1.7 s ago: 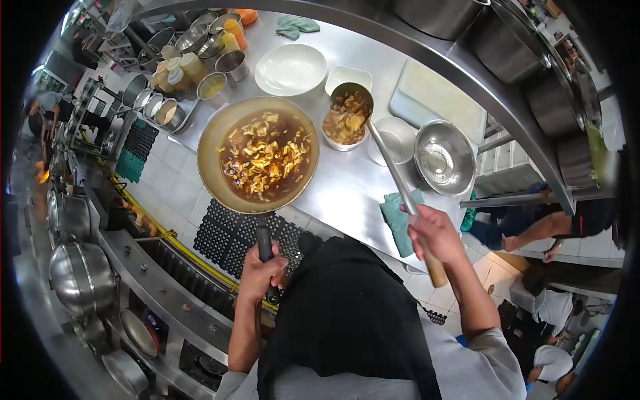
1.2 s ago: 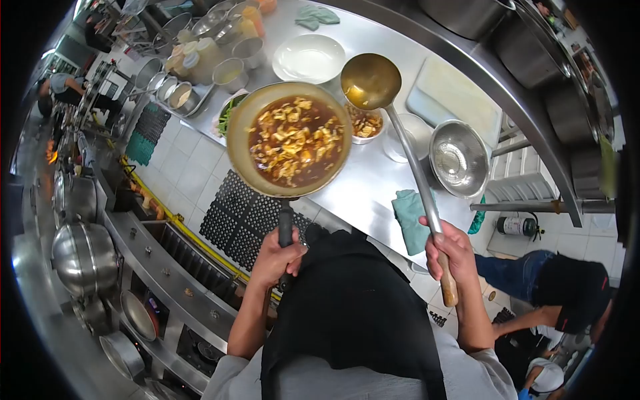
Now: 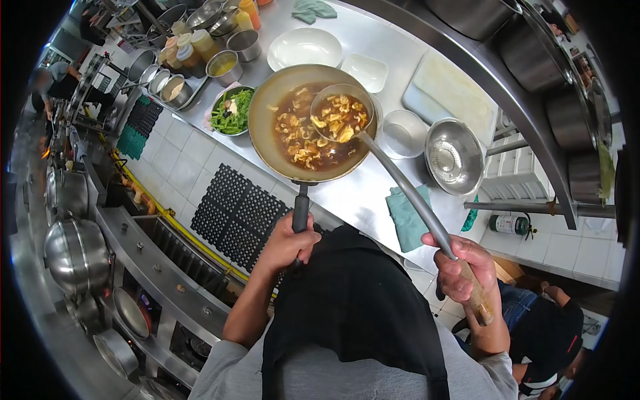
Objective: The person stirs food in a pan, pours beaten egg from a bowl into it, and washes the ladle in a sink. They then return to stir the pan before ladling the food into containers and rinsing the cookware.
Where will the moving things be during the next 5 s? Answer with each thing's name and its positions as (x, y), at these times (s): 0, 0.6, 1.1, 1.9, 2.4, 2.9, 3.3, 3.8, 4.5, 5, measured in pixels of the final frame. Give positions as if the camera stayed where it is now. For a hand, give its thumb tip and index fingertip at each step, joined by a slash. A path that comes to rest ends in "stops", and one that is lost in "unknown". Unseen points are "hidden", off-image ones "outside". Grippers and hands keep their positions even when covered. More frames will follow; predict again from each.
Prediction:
wok pan with black handle: (312, 124) (278, 122) (271, 125) (333, 122) (343, 125) (354, 120) (363, 117) (370, 116) (355, 106) (354, 115)
long metal ladle with wooden grip: (400, 180) (421, 160) (402, 155) (382, 172) (401, 213) (430, 213) (446, 198) (430, 193) (405, 189) (407, 189)
stainless steel colander bowl: (454, 157) (454, 157) (454, 157) (454, 157) (454, 157) (454, 157) (454, 157) (454, 157) (470, 167) (470, 163)
left hand: (319, 237)/(308, 230) (293, 232)/(285, 222) (284, 233)/(278, 224) (327, 235)/(316, 229) (333, 236)/(324, 227) (342, 229)/(334, 219) (352, 225)/(344, 216) (355, 229)/(351, 217) (338, 235)/(333, 220) (343, 232)/(335, 221)
right hand: (458, 240)/(427, 237) (456, 210)/(429, 205) (412, 215)/(403, 203) (406, 236)/(396, 223) (453, 258)/(423, 261) (467, 255)/(440, 256) (481, 243)/(457, 243) (465, 231)/(438, 232) (454, 195)/(452, 191) (451, 237)/(423, 247)

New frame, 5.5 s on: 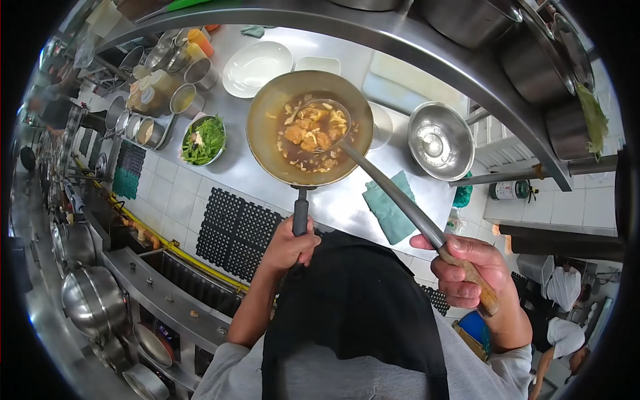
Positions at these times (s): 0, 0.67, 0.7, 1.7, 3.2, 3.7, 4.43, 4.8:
wok pan with black handle: (310, 128) (308, 122) (308, 122) (291, 128) (320, 127) (316, 122) (289, 119) (317, 123)
long metal ladle with wooden grip: (393, 192) (419, 182) (421, 182) (426, 177) (389, 197) (417, 180) (419, 173) (428, 167)
left hand: (318, 239)/(310, 230) (317, 232)/(309, 223) (317, 231)/(308, 223) (301, 236)/(294, 227) (324, 234)/(312, 229) (321, 228)/(313, 219) (301, 221)/(293, 213) (321, 229)/(312, 220)
right hand: (455, 239)/(419, 244) (473, 230)/(440, 232) (475, 230)/(441, 232) (445, 230)/(434, 224) (442, 243)/(410, 246) (469, 236)/(437, 236) (429, 246)/(425, 233) (450, 257)/(436, 242)

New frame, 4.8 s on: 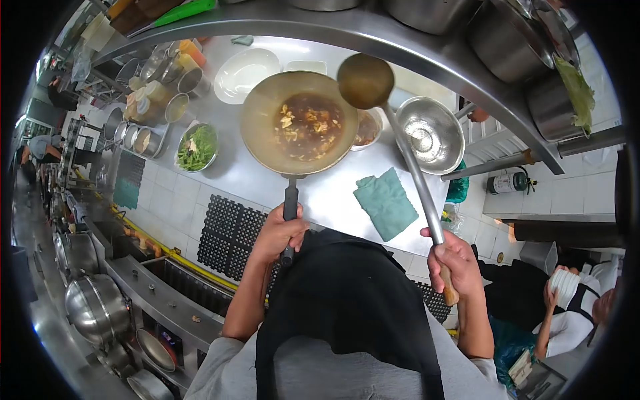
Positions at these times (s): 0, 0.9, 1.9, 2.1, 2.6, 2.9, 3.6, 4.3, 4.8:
wok pan with black handle: (299, 123) (309, 127) (258, 130) (253, 130) (290, 121) (307, 119) (282, 120) (257, 126) (281, 122)
long metal ladle with wooden grip: (409, 158) (375, 200) (402, 172) (414, 171) (375, 158) (370, 194) (418, 176) (410, 175) (367, 174)
left hand: (307, 225)/(299, 217) (311, 230)/(301, 225) (271, 231)/(265, 225) (264, 232)/(257, 228) (296, 232)/(287, 225) (307, 229)/(295, 224) (289, 220)/(282, 213) (270, 225)/(262, 220) (292, 231)/(282, 225)
right hand: (437, 248)/(423, 233) (439, 240)/(411, 251) (415, 238)/(411, 226) (436, 232)/(418, 226) (402, 235)/(398, 217) (424, 240)/(395, 245) (461, 232)/(432, 232) (425, 240)/(410, 231) (394, 251)/(390, 234)

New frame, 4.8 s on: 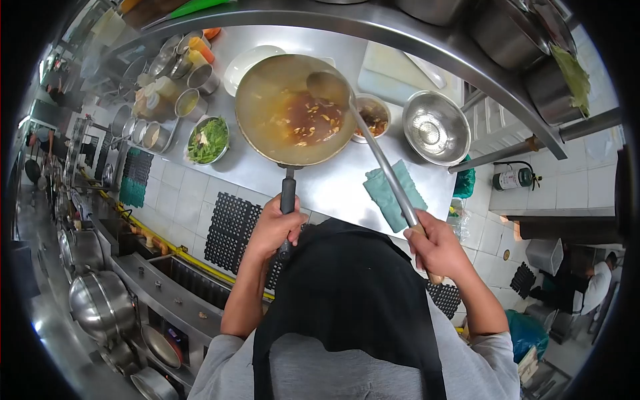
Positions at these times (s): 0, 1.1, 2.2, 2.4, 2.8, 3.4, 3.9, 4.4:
wok pan with black handle: (296, 110) (240, 147) (238, 138) (241, 134) (254, 124) (305, 113) (257, 145) (241, 175)
long metal ladle with wooden grip: (380, 160) (366, 146) (397, 148) (406, 154) (406, 162) (378, 189) (410, 169) (419, 169)
left hand: (306, 217)/(296, 211) (268, 237)/(260, 233) (258, 228)/(250, 225) (258, 227)/(251, 222) (266, 223)/(258, 218) (297, 220)/(287, 214) (253, 252)/(247, 242) (266, 271)/(257, 264)
right hand: (407, 234)/(403, 218) (409, 187)/(386, 192) (444, 209)/(414, 203) (433, 221)/(414, 214) (411, 234)/(410, 220) (417, 248)/(394, 245) (428, 231)/(411, 223) (448, 229)/(427, 220)

